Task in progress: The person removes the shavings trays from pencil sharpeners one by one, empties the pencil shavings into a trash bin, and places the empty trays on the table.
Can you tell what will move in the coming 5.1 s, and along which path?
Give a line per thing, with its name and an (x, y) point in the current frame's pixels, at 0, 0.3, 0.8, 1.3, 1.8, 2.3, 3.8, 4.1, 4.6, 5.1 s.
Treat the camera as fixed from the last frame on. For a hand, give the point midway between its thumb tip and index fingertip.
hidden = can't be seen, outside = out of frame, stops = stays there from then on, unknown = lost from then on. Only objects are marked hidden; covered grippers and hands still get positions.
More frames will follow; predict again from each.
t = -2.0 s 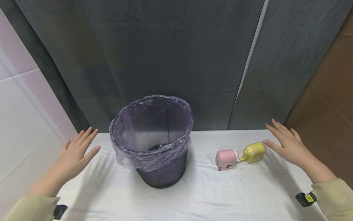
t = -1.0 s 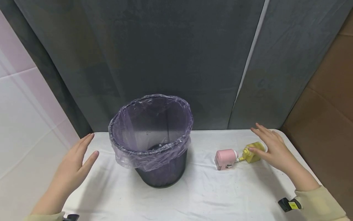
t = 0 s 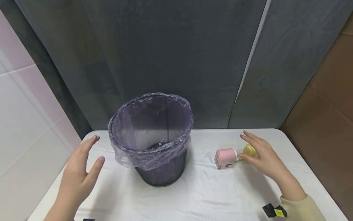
left hand: (93, 146) (95, 147) (107, 148) (126, 149) (148, 155) (177, 164) (196, 163) stops
right hand: (231, 146) (229, 148) (227, 148) (225, 148) (223, 145) (220, 151) (217, 153) (218, 154) (220, 154) (220, 156)

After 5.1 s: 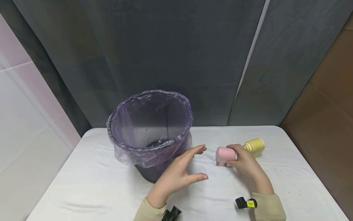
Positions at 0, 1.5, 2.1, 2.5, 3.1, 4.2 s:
pink pencil sharpener: (227, 156) (228, 156) (229, 161) (228, 166) (228, 170) hidden
clear pink shavings tray: (217, 161) (214, 162) (213, 166) (212, 171) (211, 175) (207, 178)
left hand: (198, 161) (200, 162) (200, 163) (203, 166) (206, 173) (202, 178)
right hand: (219, 154) (221, 156) (222, 162) (222, 166) (222, 170) unknown

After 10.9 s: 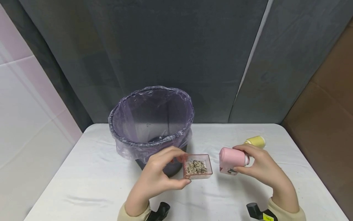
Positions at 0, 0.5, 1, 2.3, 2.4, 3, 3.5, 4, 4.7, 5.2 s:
pink pencil sharpener: (233, 160) (230, 161) (227, 169) (227, 177) stops
clear pink shavings tray: (197, 166) (188, 166) (178, 166) (158, 159) (157, 159) (152, 155) (148, 151) (143, 142) (138, 128) (138, 120)
left hand: (181, 168) (172, 168) (163, 167) (143, 161) (143, 161) (137, 157) (132, 154) (128, 146) (124, 134) (124, 126)
right hand: (225, 159) (222, 160) (220, 167) (219, 175) (219, 176) (217, 167) (214, 152) (210, 140) (196, 120) (186, 113)

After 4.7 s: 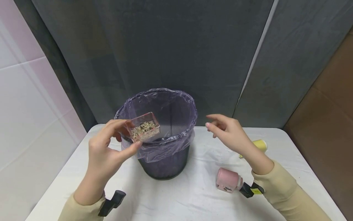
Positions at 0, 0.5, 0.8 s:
clear pink shavings tray: (143, 128) (143, 120) (145, 117)
left hand: (130, 133) (130, 125) (131, 122)
right hand: (199, 122) (190, 115) (187, 114)

